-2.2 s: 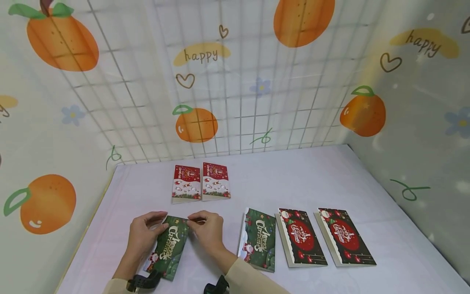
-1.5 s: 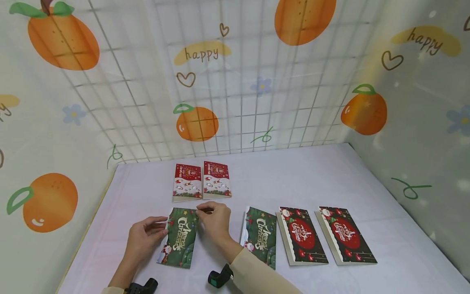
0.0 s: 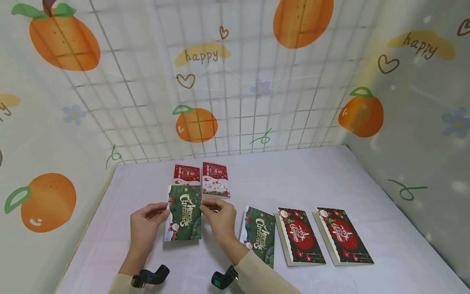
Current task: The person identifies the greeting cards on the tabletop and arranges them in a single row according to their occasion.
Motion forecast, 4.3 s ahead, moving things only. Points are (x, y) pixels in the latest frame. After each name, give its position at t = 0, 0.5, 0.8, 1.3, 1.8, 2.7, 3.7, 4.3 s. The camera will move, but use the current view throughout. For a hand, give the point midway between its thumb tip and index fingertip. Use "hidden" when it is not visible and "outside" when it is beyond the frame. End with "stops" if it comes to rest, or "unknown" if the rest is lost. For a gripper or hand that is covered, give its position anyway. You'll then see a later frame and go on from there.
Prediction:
green Christmas card: (184, 213) (190, 207) (202, 199) (221, 185) (233, 177) (242, 175) (242, 178) (242, 180)
left hand: (186, 205) (194, 199) (203, 192) (221, 179) (234, 173) (242, 172) (243, 176) (245, 177)
right hand: (218, 201) (222, 197) (232, 192) (250, 179) (260, 171) (265, 168) (264, 172) (263, 173)

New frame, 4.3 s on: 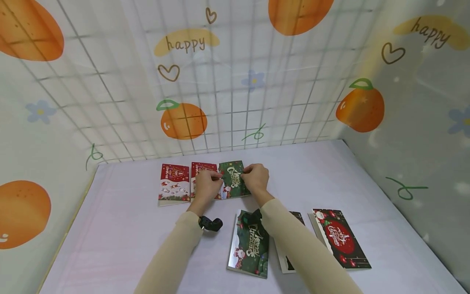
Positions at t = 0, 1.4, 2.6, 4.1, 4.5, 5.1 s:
left hand: (237, 176) (241, 175) (251, 191) (259, 207) (258, 212) (258, 215)
right hand: (257, 172) (258, 171) (259, 170) (283, 203) (281, 209) (283, 212)

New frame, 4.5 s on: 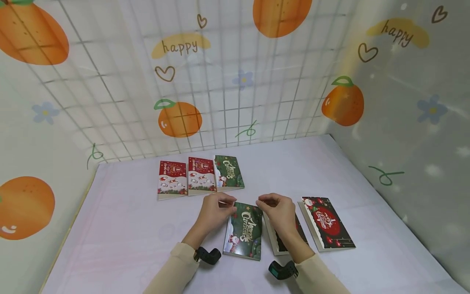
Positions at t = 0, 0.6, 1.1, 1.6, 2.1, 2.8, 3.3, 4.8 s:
green Christmas card: (244, 231) (244, 231) (245, 232) (245, 232) (242, 234) (243, 226) (243, 222) (241, 204)
left hand: (251, 201) (252, 204) (248, 207) (247, 208) (247, 208) (241, 205) (242, 211) (240, 198)

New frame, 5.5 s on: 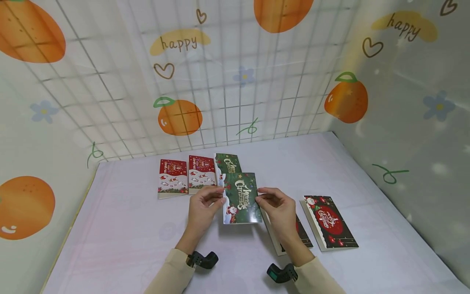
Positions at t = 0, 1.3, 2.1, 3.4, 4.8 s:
green Christmas card: (242, 198) (248, 181) (254, 169) (259, 165) (258, 168)
left hand: (240, 192) (246, 179) (254, 170) (260, 167) (264, 171)
right hand: (271, 192) (277, 175) (280, 163) (283, 160) (281, 165)

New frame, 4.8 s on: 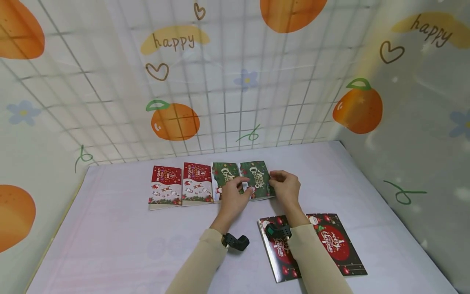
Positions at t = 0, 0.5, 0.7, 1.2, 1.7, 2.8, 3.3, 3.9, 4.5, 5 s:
left hand: (265, 182) (266, 182) (266, 181) (266, 180) (265, 178) (268, 197) (275, 209) (282, 219) (281, 224) (281, 224)
right hand: (283, 175) (283, 176) (282, 176) (281, 174) (285, 171) (294, 169) (303, 185) (305, 203) (304, 207) (304, 211)

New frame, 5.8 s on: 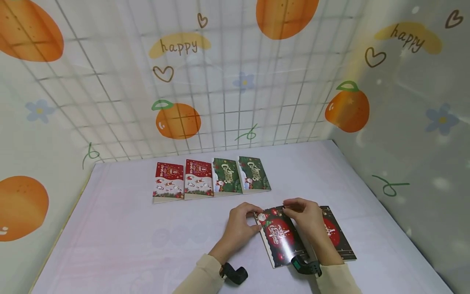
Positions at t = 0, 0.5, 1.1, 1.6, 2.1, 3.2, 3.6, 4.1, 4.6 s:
dark Christmas card with red ornament: (281, 236) (281, 234) (286, 227) (287, 224) (285, 223) (265, 207) (263, 205) (266, 203) (274, 195)
left hand: (276, 215) (276, 215) (275, 212) (280, 217) (279, 215) (263, 200) (260, 197) (262, 195) (271, 192)
right hand: (296, 203) (296, 200) (304, 195) (308, 193) (307, 192) (297, 191) (293, 195) (293, 194) (301, 187)

